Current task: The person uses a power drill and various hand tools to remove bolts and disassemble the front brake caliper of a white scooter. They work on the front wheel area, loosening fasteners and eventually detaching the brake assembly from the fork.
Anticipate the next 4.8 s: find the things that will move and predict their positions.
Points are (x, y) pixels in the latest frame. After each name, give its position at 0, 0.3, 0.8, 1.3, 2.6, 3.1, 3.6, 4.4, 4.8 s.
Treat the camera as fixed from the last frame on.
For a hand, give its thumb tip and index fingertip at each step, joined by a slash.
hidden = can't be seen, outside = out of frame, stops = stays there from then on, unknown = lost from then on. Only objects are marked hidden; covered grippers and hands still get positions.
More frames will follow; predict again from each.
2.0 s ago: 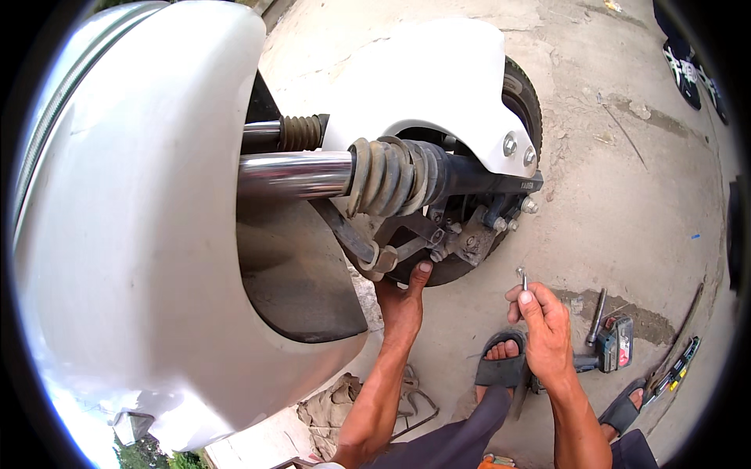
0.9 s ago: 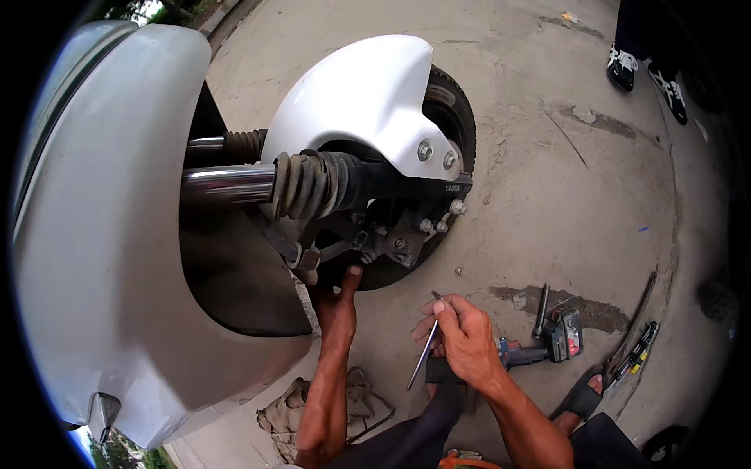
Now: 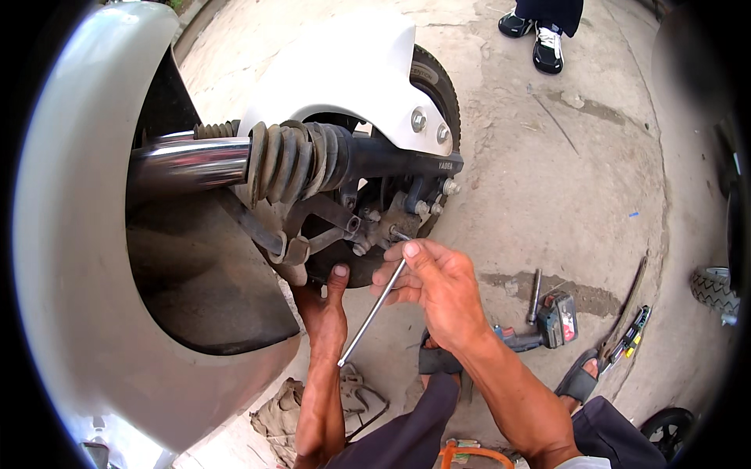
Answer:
silver L-shaped hex key: (377, 306) (381, 305) (410, 305) (392, 309) (371, 317) (387, 433) (409, 410) (445, 377) outside
left hand: (344, 265)/(304, 248) (349, 267)/(304, 251) (344, 274)/(308, 258) (350, 274)/(304, 259) (324, 297)/(305, 271) (314, 399)/(292, 344) (342, 410)/(331, 377) (444, 389)/(425, 368) (527, 464)/outside
right hand: (412, 240)/(387, 257) (419, 237)/(393, 255) (414, 228)/(405, 256) (415, 232)/(400, 255) (361, 323)/(361, 305) (378, 438)/(385, 420) (399, 419)/(409, 387) (634, 362)/(651, 345) (649, 363)/(659, 350)

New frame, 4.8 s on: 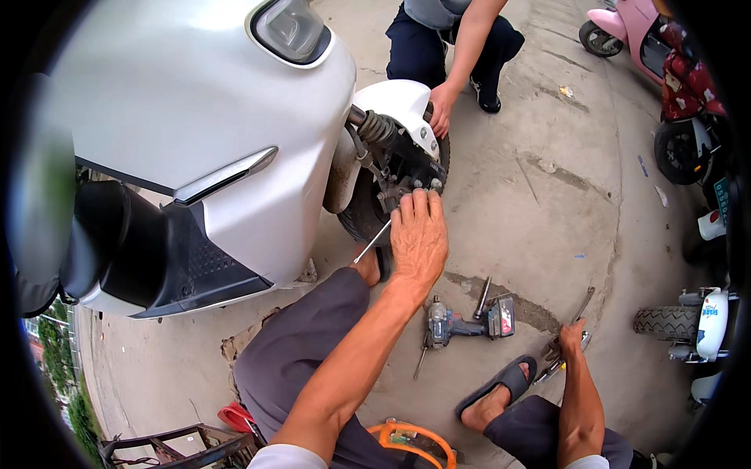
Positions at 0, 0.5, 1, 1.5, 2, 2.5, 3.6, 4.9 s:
silver L-shaped hex key: (377, 237) (359, 228) (353, 235) (354, 238) (362, 241) (365, 233) (360, 239) (374, 212)
large adjustable wrench: (571, 328) (520, 282) (542, 330) (529, 364) (461, 270) (528, 239) (468, 271) (517, 281)
left hand: (433, 206)/(424, 194) (380, 198)/(399, 206) (371, 201)/(389, 205) (372, 200)/(393, 206) (379, 201)/(399, 205) (381, 195)/(395, 197) (372, 202)/(386, 200) (373, 214)/(368, 230)
right hand: (564, 330)/(574, 324) (459, 307)/(457, 279) (450, 322)/(456, 329) (450, 364)/(435, 355) (391, 307)/(395, 294) (374, 281)/(384, 285) (377, 288)/(387, 292) (486, 265)/(502, 253)

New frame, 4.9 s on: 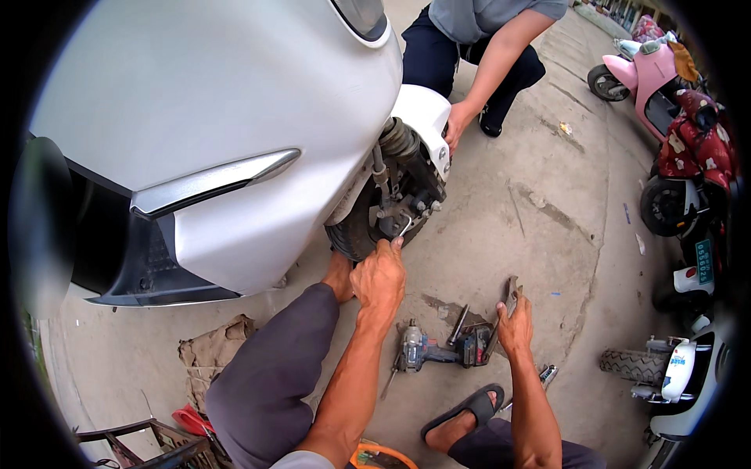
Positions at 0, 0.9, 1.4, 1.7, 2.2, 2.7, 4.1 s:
silver L-shaped hex key: (399, 237) (449, 216) (464, 207) (469, 211) (486, 214) (452, 230) (460, 216)
small silver caliper bolt: hidden (425, 205) (433, 205) (433, 206) (425, 207) (425, 207) (432, 190)
left hand: (399, 241)/(387, 257) (459, 238)/(450, 235) (462, 245)/(455, 244) (463, 278)/(449, 281) (437, 287)/(425, 288) (448, 218)/(455, 230) (441, 198)/(447, 203)
right hand: (502, 306)/(519, 294) (463, 218)/(457, 224) (482, 200)/(481, 201) (490, 211)/(486, 206) (490, 205)/(482, 205) (464, 250)/(463, 264) (481, 225)/(463, 235)

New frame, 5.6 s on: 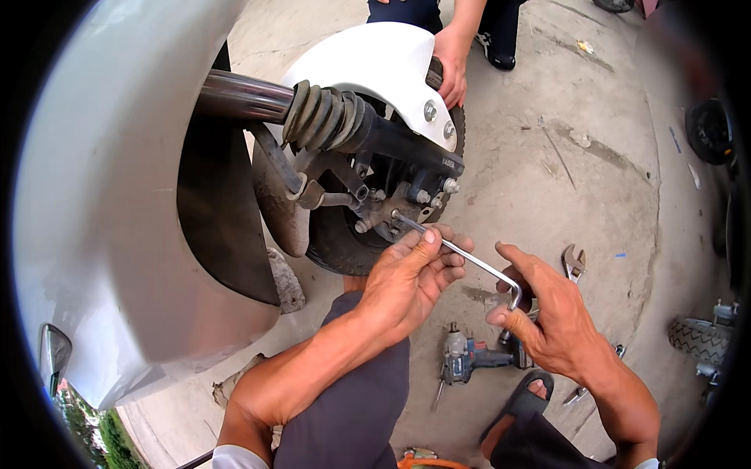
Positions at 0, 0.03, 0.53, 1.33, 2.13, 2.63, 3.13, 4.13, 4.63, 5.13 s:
right hand: (498, 302)/(500, 278) (498, 305)/(498, 283) (491, 312)/(486, 315) (504, 289)/(509, 251) (507, 291)/(508, 249) (507, 291)/(517, 261) (507, 284)/(506, 253) (516, 290)/(514, 258) (506, 281)/(506, 257) (520, 270)/(490, 314)

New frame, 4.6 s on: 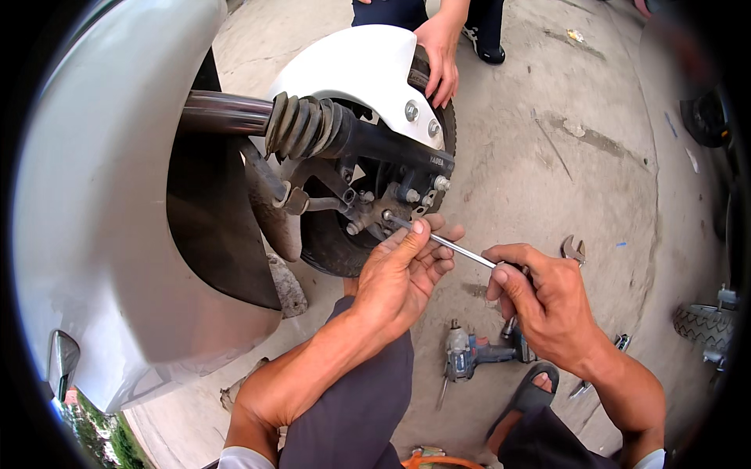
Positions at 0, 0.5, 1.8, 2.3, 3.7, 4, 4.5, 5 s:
silver L-shaped hex key: (453, 246) (454, 253) (459, 253) (483, 272) (449, 334) (450, 335) (447, 334) (466, 320)
small silver caliper bolt: (387, 215) (392, 218) (391, 216) (389, 217) (389, 215) (390, 216) (413, 220) (484, 217)
left hand: (418, 220)/(437, 224) (423, 223)/(441, 227) (424, 220)/(442, 222) (454, 233)/(476, 236) (459, 307)/(470, 308) (459, 309)/(470, 312) (460, 313)/(468, 319) (474, 300)/(476, 305)
right hand: (494, 279)/(495, 255) (507, 268)/(478, 314) (500, 309)/(483, 308) (553, 251)/(534, 221) (395, 226)/(402, 214) (395, 223)/(400, 214) (424, 228)/(427, 217) (493, 221)/(498, 222)

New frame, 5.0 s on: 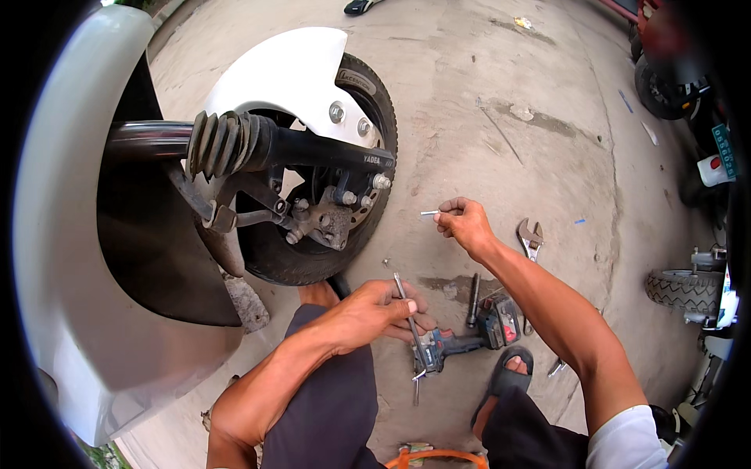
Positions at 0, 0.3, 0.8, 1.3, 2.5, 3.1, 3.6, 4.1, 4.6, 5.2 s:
silver L-shaped hex key: (412, 325) (415, 285) (398, 305) (347, 319) (389, 295) (325, 378) (361, 343) (369, 338) (364, 323) (350, 343)
large adjustable wrench: (530, 263) (530, 263) (530, 263) (530, 263) (543, 273) (621, 234) (427, 342) (413, 323) (422, 332) (446, 309)
left hand: (417, 304)/(422, 309) (410, 290)/(418, 288) (382, 352)/(407, 330) (331, 359)/(331, 331) (370, 332)/(358, 335) (309, 416)/(300, 404) (342, 385)/(330, 380) (351, 371)/(336, 370) (339, 360)/(326, 356) (335, 382)/(325, 374)
right hand: (435, 218)/(441, 218) (439, 264)/(442, 289) (410, 243)/(400, 258) (371, 258)/(360, 273) (548, 288)/(562, 279) (667, 276)/(650, 281) (422, 382)/(411, 385) (406, 362)/(407, 364) (421, 363)/(417, 359) (443, 344)/(441, 341)

